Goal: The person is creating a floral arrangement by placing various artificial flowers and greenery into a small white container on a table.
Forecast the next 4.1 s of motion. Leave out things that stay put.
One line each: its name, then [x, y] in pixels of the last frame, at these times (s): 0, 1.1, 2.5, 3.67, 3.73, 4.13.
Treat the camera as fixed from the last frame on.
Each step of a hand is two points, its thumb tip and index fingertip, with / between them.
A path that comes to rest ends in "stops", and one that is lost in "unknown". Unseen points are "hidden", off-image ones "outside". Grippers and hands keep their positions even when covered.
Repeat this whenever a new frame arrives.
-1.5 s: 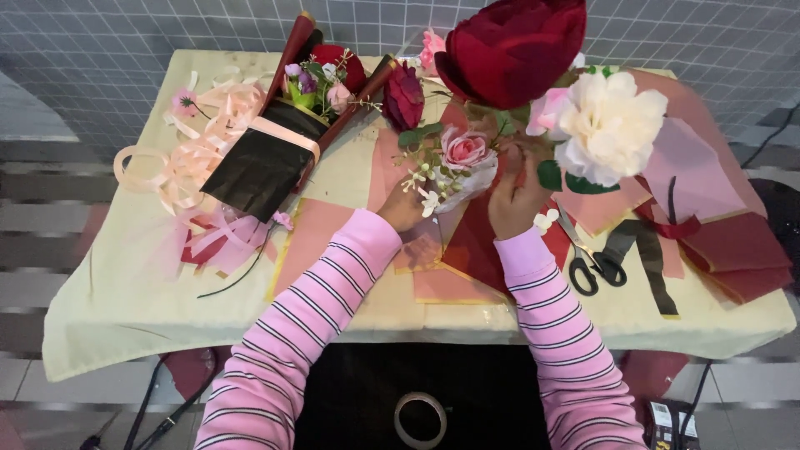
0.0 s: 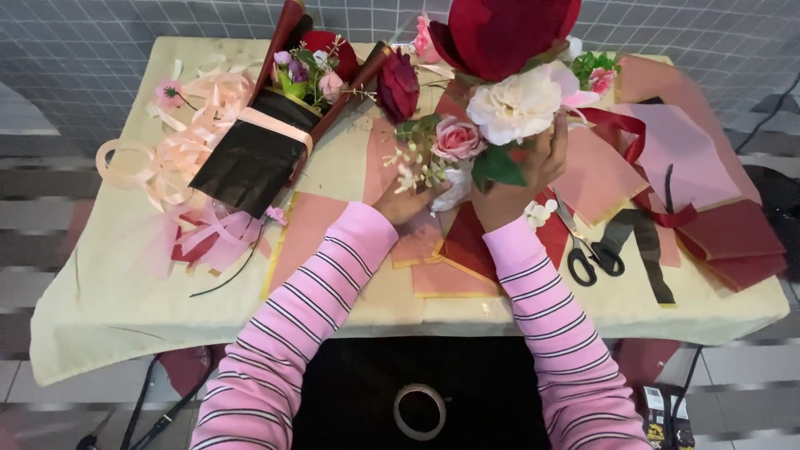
artificial flower arrangement in white block: [488, 125] [437, 97] [468, 122] [437, 124] [438, 125] [441, 130]
left hand: [450, 191]/[438, 166] [424, 148]/[402, 124] [427, 177]/[424, 145] [402, 152]/[392, 124] stops
right hand: [511, 131]/[547, 112] [502, 142]/[516, 127] [483, 142]/[493, 132] [457, 170]/[449, 161] [463, 168]/[448, 161] [440, 177]/[437, 154]

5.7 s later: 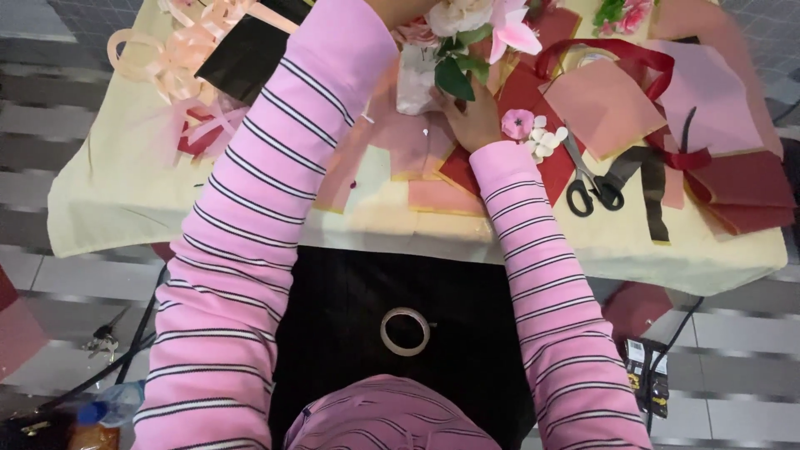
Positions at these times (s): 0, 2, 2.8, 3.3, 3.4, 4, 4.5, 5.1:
artificial flower arrangement in white block: [444, 44] [441, 30] outside [430, 20] [430, 21] [446, 47] [454, 16] [384, 25]
right hand: [433, 88]/[443, 76] [435, 85]/[448, 68] [460, 76]/[486, 34] [443, 95]/[450, 59] [444, 99]/[452, 62] [454, 105]/[458, 84] [468, 75]/[480, 47] [442, 86]/[440, 57]

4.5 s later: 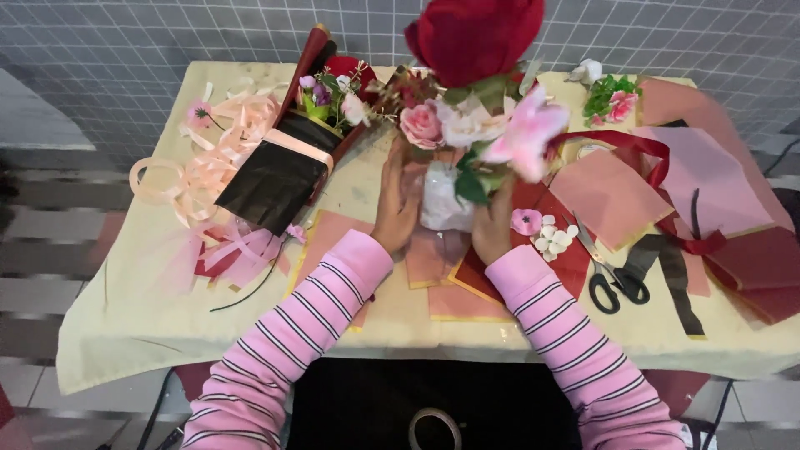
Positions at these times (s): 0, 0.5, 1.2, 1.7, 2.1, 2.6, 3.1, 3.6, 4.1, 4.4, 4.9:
artificial flower arrangement in white block: [460, 138] [393, 146] [421, 134] [444, 124] [444, 126] [435, 134] [434, 133] [443, 125] [469, 126] [478, 114] [461, 126]
left hand: [422, 180]/[415, 147] [455, 207]/[433, 159] [423, 194]/[416, 167] [427, 182]/[412, 150] [422, 191]/[414, 152] [419, 198]/[422, 167] [420, 189]/[424, 176] [426, 182]/[420, 165] [384, 164]/[397, 176] [428, 186]/[422, 158] [438, 192]/[420, 157]
right hand: [476, 185]/[486, 160] [454, 201]/[450, 174] [423, 216]/[425, 201] [433, 201]/[469, 148] [436, 201]/[463, 158] [429, 214]/[450, 163] [435, 209]/[447, 173] [432, 204]/[458, 165] [435, 195]/[475, 164] [442, 188]/[482, 152] [441, 202]/[470, 166]

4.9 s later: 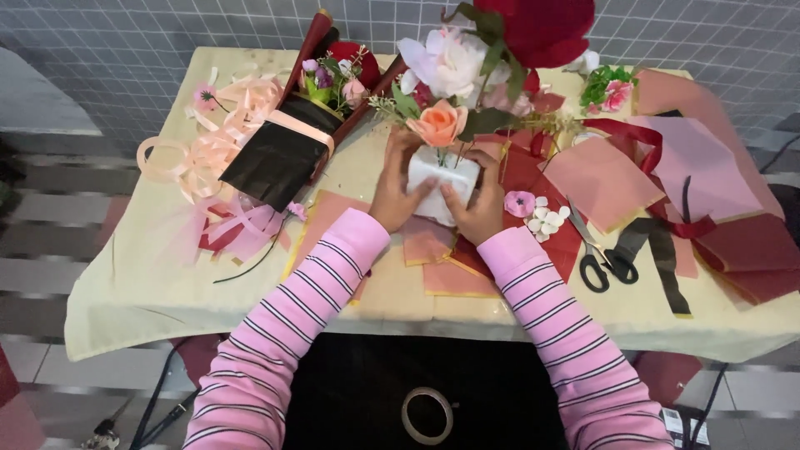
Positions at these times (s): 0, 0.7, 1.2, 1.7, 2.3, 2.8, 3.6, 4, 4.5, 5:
artificial flower arrangement in white block: [462, 110] [450, 120] [448, 118] [441, 122] [448, 124] [420, 105] [435, 104] [471, 99] [447, 98] [446, 99]
left hand: [439, 175]/[421, 141] [435, 185]/[428, 157] [434, 181]/[428, 152] [432, 177]/[424, 155] [406, 164]/[423, 160] [419, 168]/[406, 135] [431, 176]/[398, 131] [433, 181]/[424, 150] [422, 167]/[423, 158] [426, 173]/[418, 155]
right hand: [441, 185]/[470, 150] [438, 190]/[449, 163] [434, 189]/[450, 167] [432, 191]/[447, 171] [446, 195]/[428, 172] [423, 192]/[461, 136] [419, 207]/[431, 166] [422, 203]/[458, 145] [416, 200]/[475, 127] [422, 196]/[475, 128]

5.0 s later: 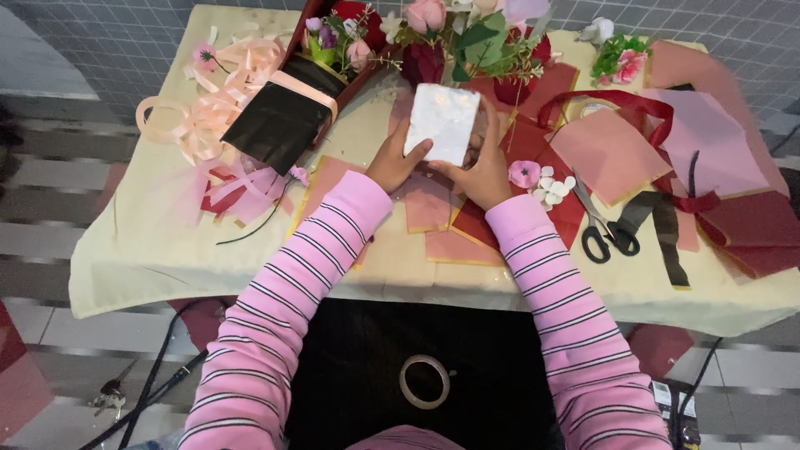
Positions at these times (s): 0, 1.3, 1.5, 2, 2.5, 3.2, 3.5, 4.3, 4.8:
artificial flower arrangement in white block: [456, 60] [470, 68] [503, 111] [481, 159] [491, 193] [476, 170] [472, 148] [453, 148] [438, 149]
left hand: [433, 138]/[425, 121] [460, 177]/[422, 98] [467, 224]/[442, 147] [462, 220]/[438, 187] [465, 229]/[449, 199] [459, 217]/[439, 186] [464, 208]/[432, 177] [444, 216]/[392, 165] [467, 271]/[435, 184]
right hand: [429, 162]/[485, 91] [467, 162]/[487, 116] [484, 190]/[498, 157] [488, 178]/[502, 147] [518, 225]/[529, 200] [475, 218]/[486, 193] [480, 221]/[487, 197] [467, 217]/[483, 188] [441, 236]/[480, 182]

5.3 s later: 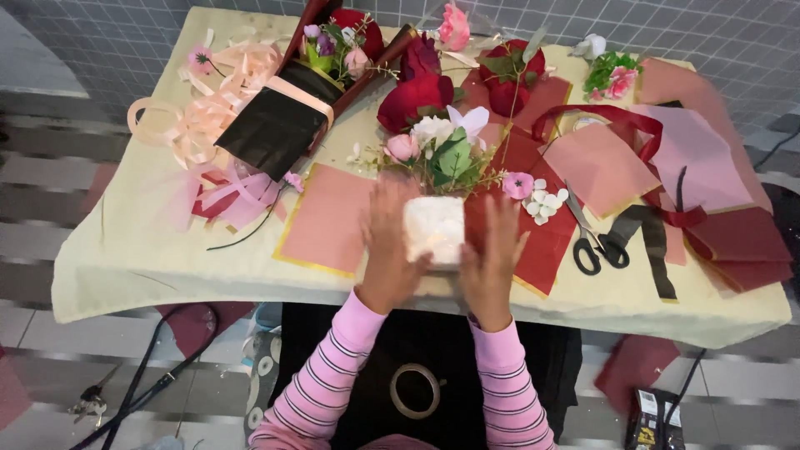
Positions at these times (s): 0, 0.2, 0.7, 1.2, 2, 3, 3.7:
left hand: [435, 243]/[398, 185] [400, 222]/[391, 237] [408, 234]/[397, 265] [411, 232]/[399, 258] [460, 276]/[420, 197] [450, 271]/[429, 200] [455, 274]/[427, 200]
right hand: [464, 245]/[489, 202] [487, 239]/[487, 261] [480, 239]/[485, 283] [480, 243]/[481, 283] [481, 241]/[482, 281] [429, 253]/[450, 191] [449, 244]/[462, 191]

